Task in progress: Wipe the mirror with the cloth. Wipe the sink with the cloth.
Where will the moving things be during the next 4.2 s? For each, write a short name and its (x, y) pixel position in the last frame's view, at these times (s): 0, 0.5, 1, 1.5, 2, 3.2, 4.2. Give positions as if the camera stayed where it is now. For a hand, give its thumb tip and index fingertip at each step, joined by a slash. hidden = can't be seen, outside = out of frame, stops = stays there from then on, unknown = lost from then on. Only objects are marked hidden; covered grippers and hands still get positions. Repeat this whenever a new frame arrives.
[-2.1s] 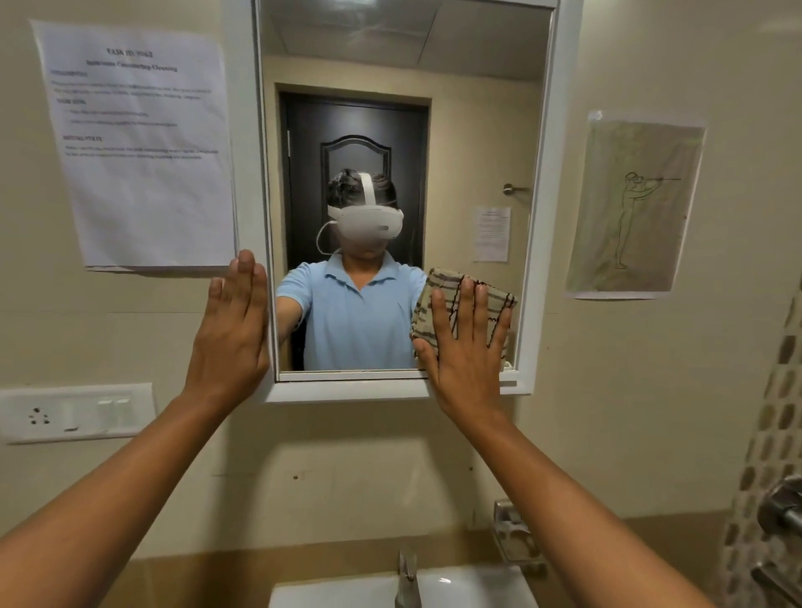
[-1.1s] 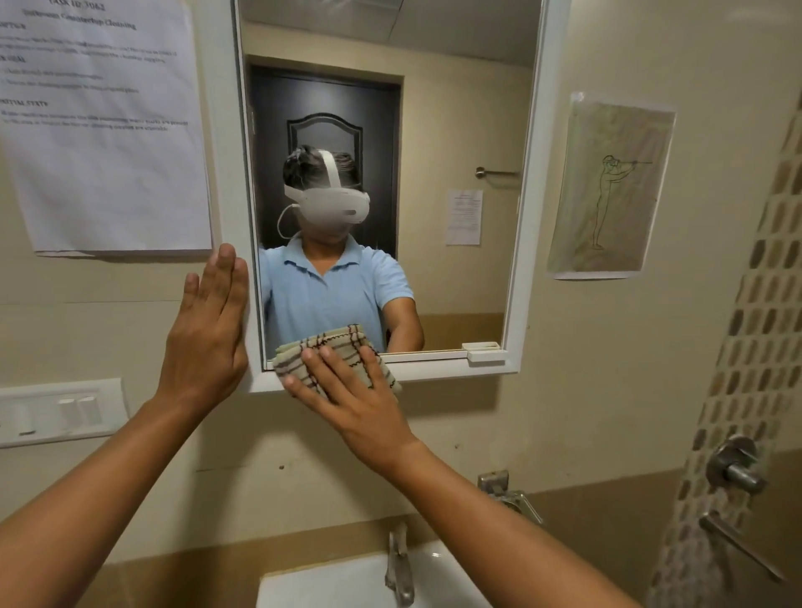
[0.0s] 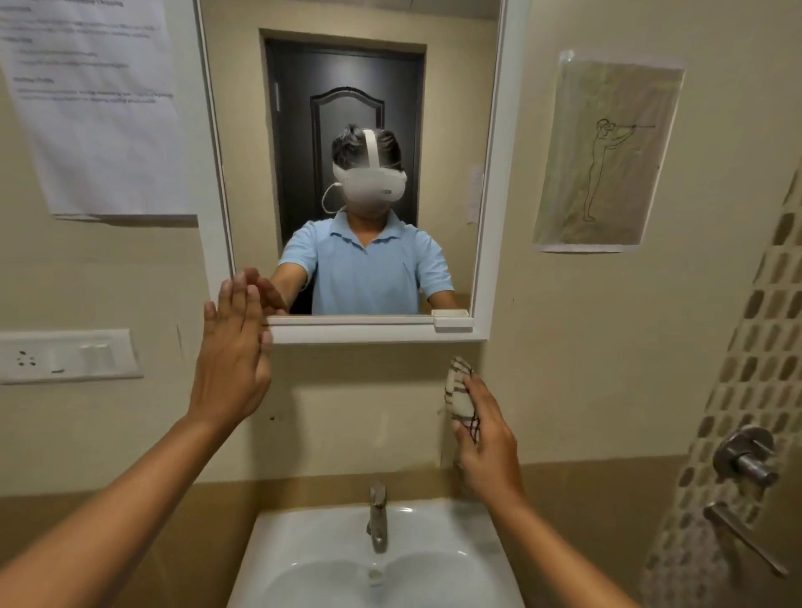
cream plaid cloth: (461, 399) (383, 541) (369, 557) (399, 564) (463, 529) (417, 524) (327, 531)
left hand: (265, 333)/(250, 285) (361, 516)/(362, 518) (364, 548)/(369, 543) (394, 529)/(404, 536) (331, 537)/(320, 518) (303, 556)/(296, 524) (268, 566)/(268, 529)
right hand: (459, 422)/(466, 376) (425, 499)/(374, 507) (386, 548)/(421, 523) (408, 607)/(398, 522) (460, 569)/(466, 523) (390, 547)/(402, 510) (312, 555)/(321, 520)

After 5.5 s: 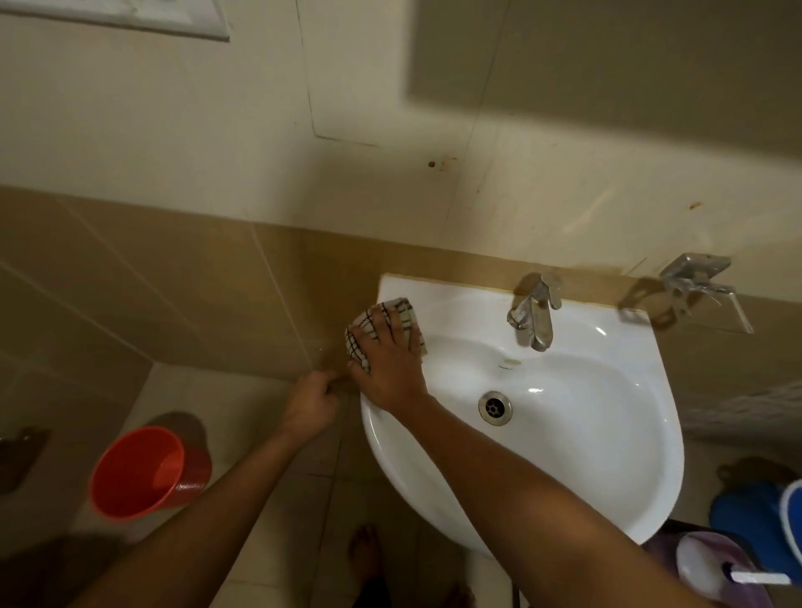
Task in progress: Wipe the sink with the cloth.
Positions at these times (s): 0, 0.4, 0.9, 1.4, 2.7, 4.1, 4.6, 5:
cream plaid cloth: (382, 332) (375, 419) (495, 542) (506, 534) (649, 410) (635, 431) (591, 421) (569, 422)
left hand: (326, 393)/(350, 374) (334, 409)/(349, 400) (386, 465)/(383, 435) (394, 481)/(399, 443) (401, 447)/(383, 409) (388, 405)/(387, 352) (382, 408)/(384, 356) (391, 409)/(387, 356)
right hand: (351, 360)/(356, 326) (368, 459)/(356, 403) (515, 565)/(470, 533) (495, 566)/(482, 514) (637, 440)/(630, 401) (599, 444)/(598, 418) (578, 452)/(569, 410) (554, 443)/(540, 426)

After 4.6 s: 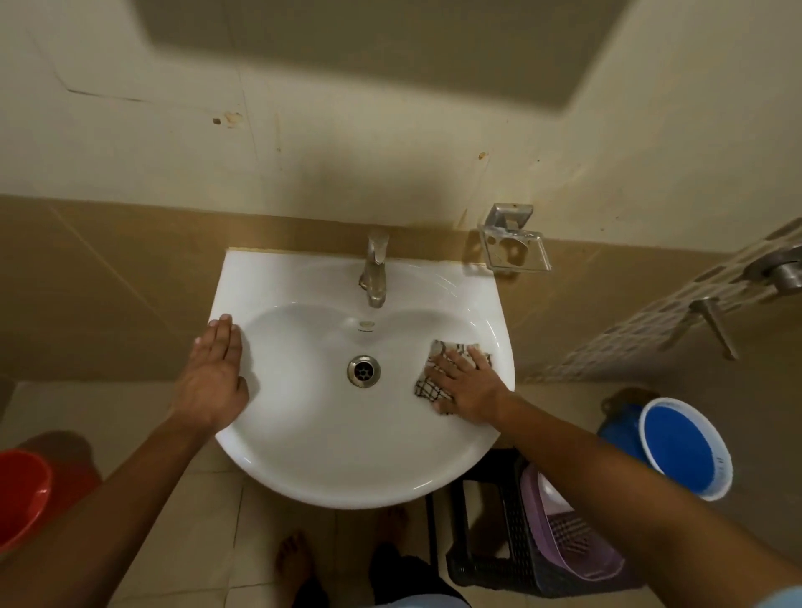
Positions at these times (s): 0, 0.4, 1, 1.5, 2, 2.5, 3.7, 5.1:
cream plaid cloth: (445, 371) (426, 375) (300, 420) (418, 369) (317, 370) (256, 395) (364, 338) (309, 464)
left hand: (231, 386)/(230, 334) (235, 385)/(233, 332) (232, 381)/(232, 332) (232, 379)/(232, 331) (226, 376)/(231, 327) (212, 369)/(229, 325) (223, 367)/(231, 327) (222, 371)/(228, 333)
right hand: (432, 401)/(429, 364) (406, 395)/(406, 383) (280, 428)/(286, 399) (386, 394)/(408, 349) (290, 370)/(320, 348) (232, 416)/(249, 371) (361, 316)/(389, 329) (314, 460)/(301, 454)

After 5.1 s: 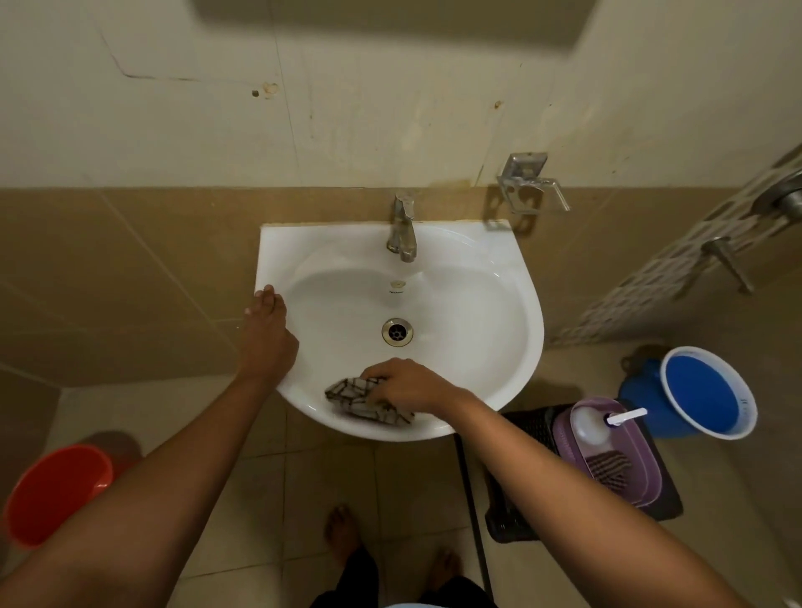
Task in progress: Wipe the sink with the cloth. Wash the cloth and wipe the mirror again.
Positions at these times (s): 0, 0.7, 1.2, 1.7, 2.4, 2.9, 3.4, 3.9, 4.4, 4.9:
cream plaid cloth: (367, 400) (444, 376) (486, 371) (548, 363) (664, 436) (652, 426) (631, 418) (633, 413) (660, 457) (632, 464)
dark brown checked cloth: (609, 470) (609, 470) (609, 470) (609, 470) (609, 470) (609, 470) (614, 468) (618, 458) (669, 527) (672, 544)
left hand: (273, 333)/(273, 300) (445, 330)/(435, 356) (489, 362)/(481, 350) (554, 344)/(547, 339) (671, 429)/(675, 421) (651, 421)/(654, 414) (629, 414)/(638, 408) (635, 409)/(636, 403) (654, 451)/(656, 448) (629, 473)/(624, 456)
right hand: (372, 395)/(358, 393) (463, 366)/(456, 347) (528, 337)/(501, 339) (560, 367)/(566, 346) (692, 460)/(690, 457) (640, 475)/(650, 485) (603, 455)/(606, 475) (613, 455)/(612, 468) (670, 513)/(669, 533) (673, 530)/(673, 548)

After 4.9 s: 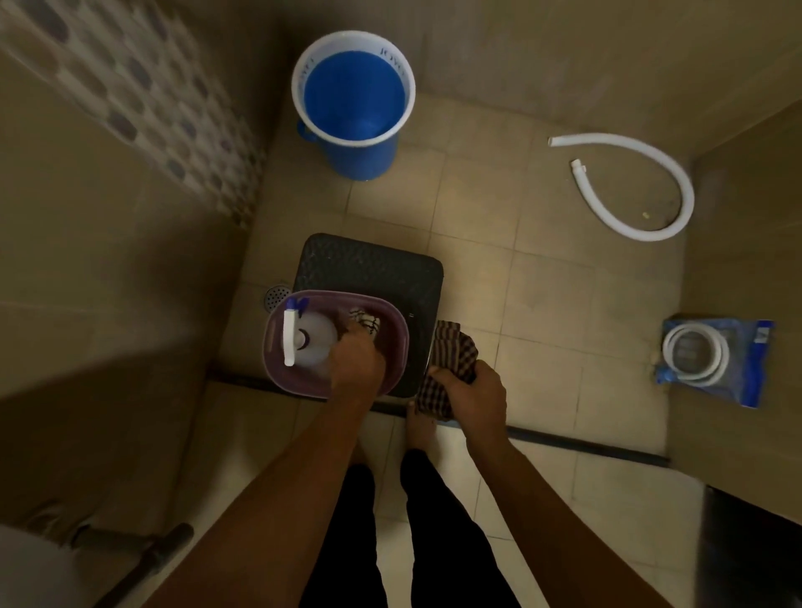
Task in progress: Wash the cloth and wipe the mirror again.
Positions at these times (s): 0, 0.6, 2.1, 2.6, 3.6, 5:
cream plaid cloth: (363, 328) (381, 350) hidden (374, 341) (374, 341) hidden
dark brown checked cloth: (447, 367) (447, 366) (392, 367) (270, 475) outside hidden
left hand: (370, 343)/(353, 327) (371, 339)/(379, 337) (378, 371)/(386, 354) (237, 475)/(270, 446) unknown
right hand: (434, 366)/(452, 365) (436, 365)/(457, 359) (367, 398)/(389, 367) (275, 508)/(286, 471) outside unknown

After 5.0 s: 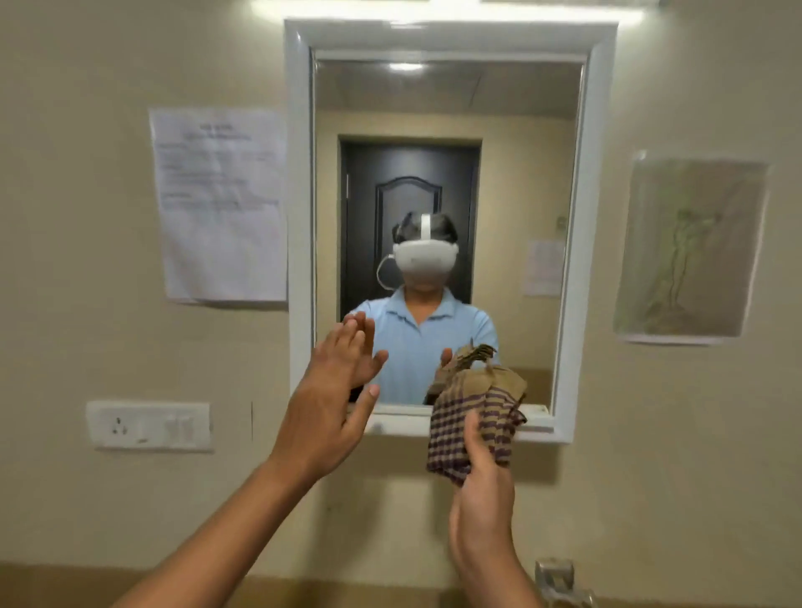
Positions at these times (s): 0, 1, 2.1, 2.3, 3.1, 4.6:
dark brown checked cloth: (475, 419) (512, 112) (376, 105) (336, 98) (423, 140) (343, 114)
left hand: (375, 382)/(361, 326) (317, 163)/(311, 108) (305, 171)/(303, 109) (308, 164)/(300, 116) (303, 212)/(299, 144) (300, 217)/(297, 155)
right hand: (467, 406)/(467, 399) (468, 118)/(520, 70) (346, 129)/(369, 72) (312, 135)/(325, 73) (404, 179)/(414, 115) (328, 147)/(327, 93)

